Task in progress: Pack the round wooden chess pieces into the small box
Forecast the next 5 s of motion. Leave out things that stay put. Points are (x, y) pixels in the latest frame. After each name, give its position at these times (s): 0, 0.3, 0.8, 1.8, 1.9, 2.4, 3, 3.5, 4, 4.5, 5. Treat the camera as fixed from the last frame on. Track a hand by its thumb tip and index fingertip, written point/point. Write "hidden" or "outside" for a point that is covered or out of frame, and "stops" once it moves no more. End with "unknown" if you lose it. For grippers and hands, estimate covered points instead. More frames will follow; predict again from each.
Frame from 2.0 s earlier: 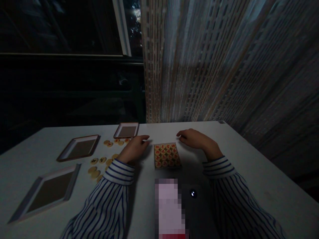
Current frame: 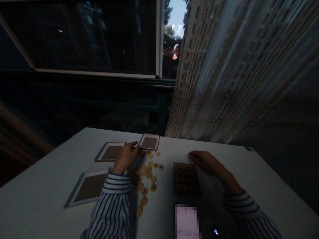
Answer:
small printed chess box lid: (149, 142) (149, 142) (149, 142) (150, 139) (151, 138) (154, 136) (161, 138) (166, 142) (174, 146) (183, 145) (183, 147)
left hand: (140, 145)/(138, 142) (137, 140)/(136, 138) (139, 140)/(139, 139) (141, 137)/(142, 135) (141, 137)/(143, 135) (143, 138)/(143, 134) (150, 140)/(149, 136) (154, 145)/(155, 140) (161, 149)/(161, 143) (170, 144)/(170, 140) (171, 145)/(171, 142)
right hand: (192, 156)/(188, 155) (178, 149)/(175, 150) (161, 143)/(162, 148) (159, 141)/(158, 143) (160, 140)/(159, 143) (164, 138)/(162, 140) (173, 139)/(168, 139) (180, 144)/(177, 140) (189, 149)/(186, 144) (199, 150)/(196, 144) (198, 155)/(193, 148)

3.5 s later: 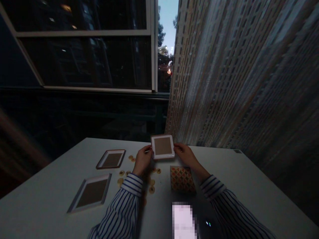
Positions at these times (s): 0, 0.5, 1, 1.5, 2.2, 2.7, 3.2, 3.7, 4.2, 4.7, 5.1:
small printed chess box lid: (162, 147) (170, 150) (177, 149) (178, 150) (177, 149) (175, 150) (176, 150) (176, 149) (176, 147) stops
left hand: (152, 150)/(153, 145) (159, 153)/(159, 148) (166, 148)/(166, 145) (167, 150)/(167, 147) (164, 148)/(167, 146) (163, 144)/(166, 147) (165, 147)/(167, 146) (165, 147)/(167, 146) (163, 147)/(164, 143) stops
right hand: (175, 148)/(172, 144) (183, 152)/(180, 148) (191, 152)/(189, 147) (191, 157)/(187, 151) (191, 158)/(187, 152) (191, 158)/(186, 153) (190, 158)/(185, 153) (190, 157)/(186, 151) (193, 154)/(189, 146) (194, 153)/(191, 145) (194, 153)/(194, 143)

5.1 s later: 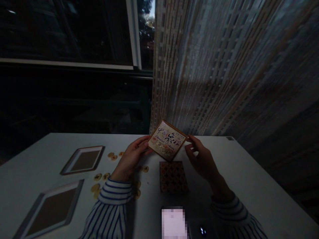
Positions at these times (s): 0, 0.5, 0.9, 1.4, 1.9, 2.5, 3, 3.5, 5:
small printed chess box lid: (167, 141) (169, 142) (172, 143) (168, 153) (166, 156) (171, 157) (179, 162) (174, 170) (174, 165)
left hand: (149, 143)/(151, 137) (151, 144)/(153, 138) (154, 147)/(155, 141) (155, 151)/(152, 133) (154, 153)/(153, 138) (158, 154)/(157, 140) (168, 159)/(164, 142) (161, 167)/(156, 151) (162, 188)/(159, 172)
right hand: (187, 147)/(187, 136) (183, 150)/(187, 135) (185, 149)/(189, 134) (185, 155)/(183, 138) (184, 158)/(183, 138) (189, 179)/(184, 163) (192, 183)/(190, 167) (190, 189)/(186, 171) (189, 188)/(187, 172)

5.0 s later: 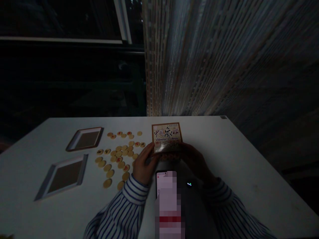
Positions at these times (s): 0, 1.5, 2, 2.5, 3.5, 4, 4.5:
small printed chess box lid: (167, 137) (167, 142) (166, 143) (166, 145) (166, 147) stops
left hand: (157, 156)/(154, 144) (158, 157)/(156, 147) (158, 156)/(157, 148) (158, 156)/(157, 148) (159, 161)/(158, 152) (158, 162)/(158, 154) (158, 162)/(159, 155)
right hand: (180, 155)/(179, 142) (181, 156)/(176, 147) (180, 157)/(175, 148) (179, 157)/(175, 149) (179, 158)/(175, 151) (179, 161)/(175, 154) (179, 161)/(176, 157)

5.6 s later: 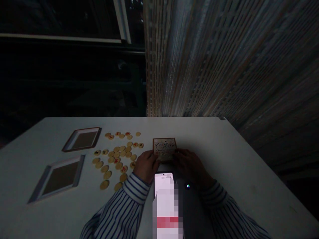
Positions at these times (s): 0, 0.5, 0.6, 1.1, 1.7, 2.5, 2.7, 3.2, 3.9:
left hand: (159, 160)/(159, 155) (168, 153)/(166, 143) (168, 154)/(167, 143) (161, 150)/(161, 144) (157, 151)/(155, 146) (155, 150)/(155, 146) (155, 150)/(155, 147) (156, 150)/(153, 145) (158, 149)/(155, 143)
right hand: (175, 160)/(172, 155) (176, 156)/(173, 151) (175, 151)/(172, 142) (173, 149)/(170, 141) (177, 150)/(174, 150) unknown

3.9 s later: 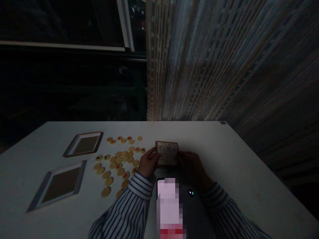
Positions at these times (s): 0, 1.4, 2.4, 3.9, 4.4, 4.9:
small printed chess box lid: (167, 153) (169, 154) (172, 153) (202, 144) (206, 143) (206, 142)
left hand: (161, 154)/(156, 148) (158, 151)/(155, 143) (160, 150)/(157, 144) (194, 140)/(189, 136) (197, 140)/(195, 137) (198, 140)/(197, 138)
right hand: (179, 156)/(176, 156) (183, 151)/(180, 144) (186, 151)/(182, 144) unknown

